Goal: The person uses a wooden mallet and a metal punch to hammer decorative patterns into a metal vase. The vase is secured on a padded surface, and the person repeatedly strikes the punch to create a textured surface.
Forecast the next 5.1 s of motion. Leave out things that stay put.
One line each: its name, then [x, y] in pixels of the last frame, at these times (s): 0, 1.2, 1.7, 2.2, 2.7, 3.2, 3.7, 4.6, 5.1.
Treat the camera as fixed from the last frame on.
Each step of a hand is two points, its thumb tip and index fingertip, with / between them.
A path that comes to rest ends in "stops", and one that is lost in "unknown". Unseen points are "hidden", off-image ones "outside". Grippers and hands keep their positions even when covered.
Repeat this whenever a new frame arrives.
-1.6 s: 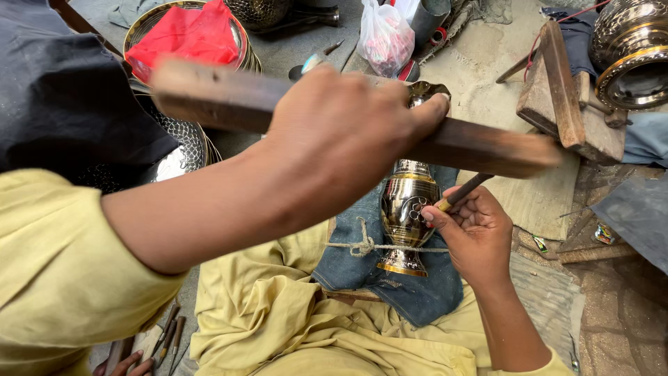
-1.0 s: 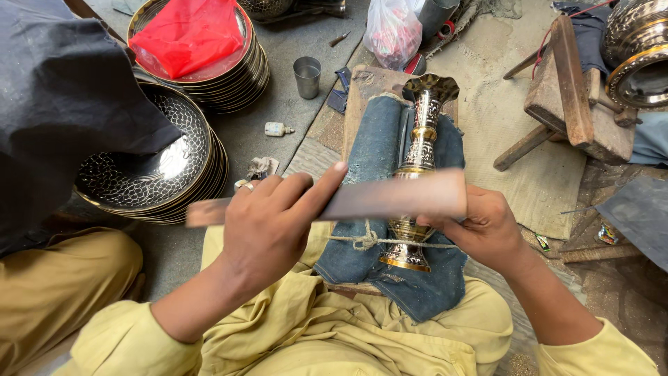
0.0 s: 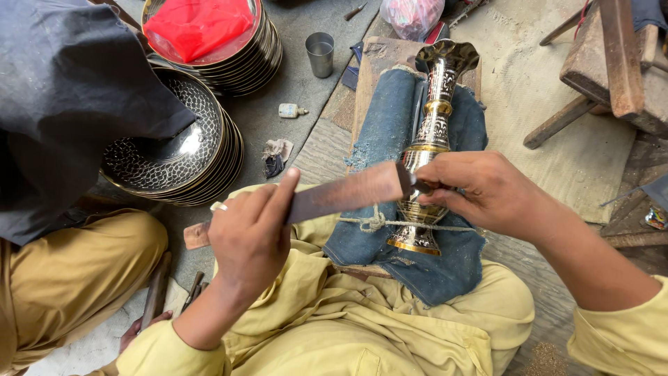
wooden bar mallet: [301, 207] [498, 89] [383, 97] [332, 149] [321, 228] [326, 217] [286, 212] [364, 107] [317, 110]
metal punch with red tip: [420, 184] [508, 192] [503, 170] [460, 167] [426, 201] [406, 168] [397, 182] [465, 162] [498, 185]
left hand: [284, 215]/[293, 172] [534, 81]/[608, 41] [428, 105]/[443, 84] [309, 161]/[346, 100] [314, 209]/[301, 178] [317, 233]/[330, 178] [284, 228]/[267, 181] [326, 151]/[351, 64] [367, 122]/[396, 88]
right hand: [429, 199]/[420, 180] [461, 186]/[506, 187] [460, 181]/[494, 168] [443, 189]/[452, 171] [439, 205]/[428, 192] [417, 191]/[406, 158] [415, 197]/[398, 175] [442, 183]/[453, 159] [452, 184]/[488, 180]

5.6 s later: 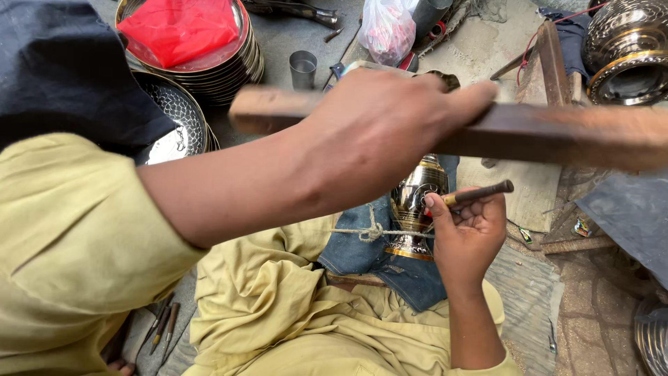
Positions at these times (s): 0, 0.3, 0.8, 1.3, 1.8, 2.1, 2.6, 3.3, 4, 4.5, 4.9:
wooden bar mallet: [454, 126] [323, 132] [333, 147] [306, 161] [319, 177] [374, 170] [399, 160] [281, 215] [322, 141] [399, 112] [367, 74]
metal punch with red tip: [470, 195] [457, 181] [432, 166] [420, 174] [422, 170] [476, 154] [484, 159] [397, 185] [413, 170] [450, 184] [468, 214]
left hand: [445, 121]/[479, 92] [349, 133]/[392, 92] [313, 180]/[329, 116] [304, 198]/[297, 139] [301, 198]/[316, 149] [394, 185]/[389, 149] [402, 206]/[397, 148] [284, 224]/[305, 172] [302, 156]/[342, 98] [385, 121]/[437, 80] [407, 136]/[398, 132]
right hand: [432, 199]/[460, 193] [428, 193]/[448, 180] [418, 195]/[423, 177] [413, 203]/[410, 176] [412, 198]/[420, 185] [450, 148]/[468, 143] [457, 164]/[476, 147] [401, 207]/[390, 176] [404, 194]/[416, 163] [421, 195]/[444, 177] [434, 201]/[469, 205]

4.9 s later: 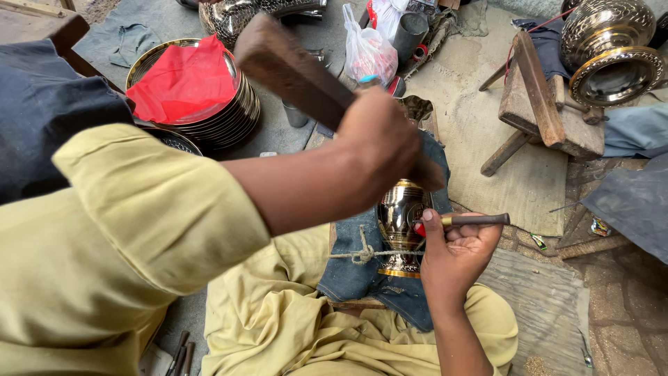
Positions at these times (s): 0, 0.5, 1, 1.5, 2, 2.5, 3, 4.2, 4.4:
wooden bar mallet: [339, 108] [383, 119] [351, 142] [314, 168] [299, 246] [284, 220] [317, 137] [352, 126] [418, 121]
metal punch with red tip: [464, 221] [460, 216] [442, 193] [416, 185] [390, 191] [384, 206] [417, 177] [465, 212] [471, 220]
left hand: [387, 157]/[379, 154] [446, 163]/[425, 151] [347, 145]/[396, 109] [298, 187]/[326, 135] [295, 258]/[306, 210] [281, 236]/[275, 191] [296, 177]/[315, 111] [397, 144]/[399, 136] [457, 142]/[450, 138]
right hand: [429, 213]/[465, 212] [427, 216]/[458, 213] [415, 210]/[432, 197] [403, 211]/[407, 195] [396, 211]/[383, 186] [397, 221]/[382, 199] [402, 202]/[406, 181] [429, 212]/[458, 208] [432, 213]/[467, 214]

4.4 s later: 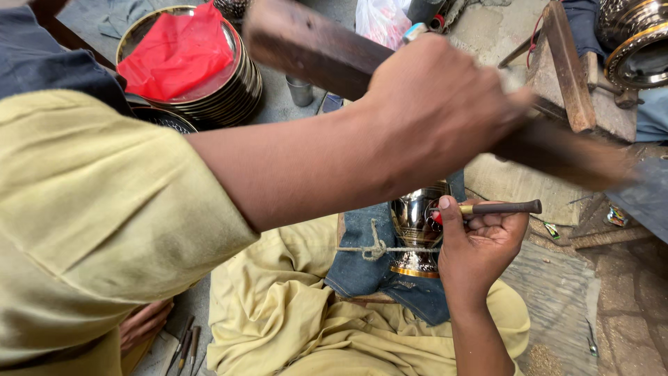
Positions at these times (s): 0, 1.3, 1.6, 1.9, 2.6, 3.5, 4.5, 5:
wooden bar mallet: [438, 102] [317, 224] [306, 242] [292, 212] [349, 101] [461, 96] [287, 173] [416, 72]
metal punch with red tip: [487, 210] [420, 156] [404, 176] [399, 180] [439, 159] [488, 188] [464, 169] [467, 172]
left hand: [483, 127]/[474, 122] [306, 247]/[320, 190] [308, 255]/[316, 199] [288, 232]/[288, 180] [316, 139]/[360, 83] [523, 129]/[537, 113] [305, 174]/[338, 147] [427, 77]/[455, 71]
right hand: [446, 201]/[484, 203] [419, 189]/[408, 154] [417, 199]/[400, 180] [412, 199]/[395, 173] [424, 185]/[428, 163] [445, 189]/[475, 183] [440, 190]/[455, 156] [433, 189]/[456, 170]

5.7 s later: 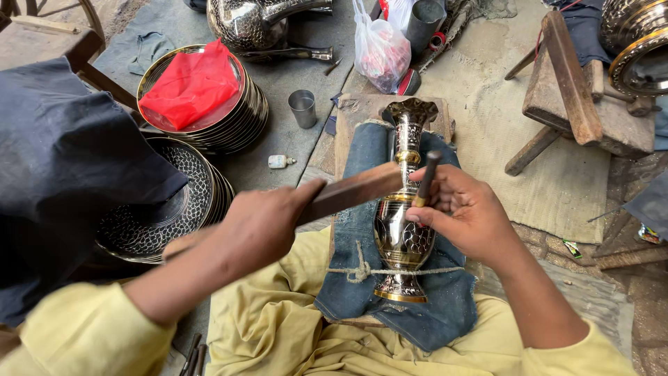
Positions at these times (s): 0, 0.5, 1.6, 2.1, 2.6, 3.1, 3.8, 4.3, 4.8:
wooden bar mallet: [290, 212] [286, 191] [296, 185] [381, 198] [345, 203] [293, 209] [271, 244] [296, 290] [299, 284]
metal punch with red tip: [425, 184] [397, 198] [458, 216] [453, 226] [449, 218] [419, 206] [382, 213] [378, 214] [372, 227]
left hand: [289, 211]/[319, 180] [283, 235]/[284, 169] [325, 188]/[360, 153] [372, 198]/[434, 149] [313, 209]/[312, 148] [279, 218]/[303, 152] [286, 278]/[251, 221] [307, 318]/[271, 271] [301, 312]/[276, 263]
right hand: [413, 215]/[409, 181] [400, 224]/[396, 197] [422, 227]/[454, 215] [422, 225]/[456, 218] [416, 227]/[445, 216] [405, 225]/[416, 211] [392, 238]/[386, 208] [399, 234]/[371, 200] [396, 242]/[373, 219]

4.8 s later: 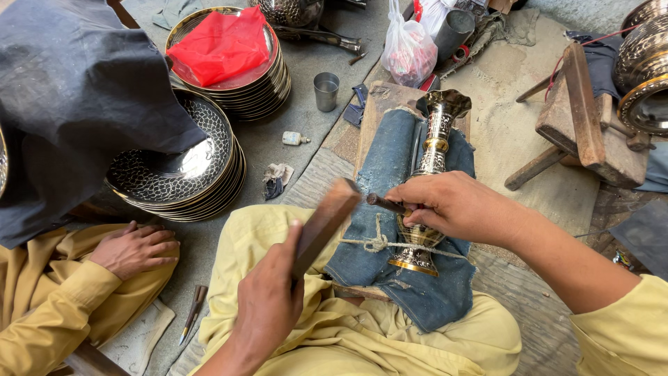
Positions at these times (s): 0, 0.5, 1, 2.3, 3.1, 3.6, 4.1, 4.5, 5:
wooden bar mallet: [305, 249] [305, 228] [326, 185] [321, 161] [324, 252] [292, 246] [304, 212] [322, 176] [392, 107]
metal punch with red tip: [388, 205] [396, 199] [468, 192] [427, 177] [400, 174] [386, 195] [396, 180] [430, 178] [480, 191]
left hand: [300, 276]/[289, 223] [308, 248]/[294, 195] [320, 190]/[364, 152] [304, 178]/[334, 126] [326, 279]/[319, 216] [312, 262]/[287, 212] [299, 229]/[296, 167] [309, 193]/[335, 133] [414, 114]/[426, 97]
right hand: [408, 222]/[390, 198] [406, 219]/[396, 190] [434, 203]/[457, 192] [415, 201]/[423, 182] [412, 203]/[394, 167] [404, 215]/[384, 189] [406, 206]/[397, 174] [423, 201]/[431, 173] [440, 188]/[472, 185]

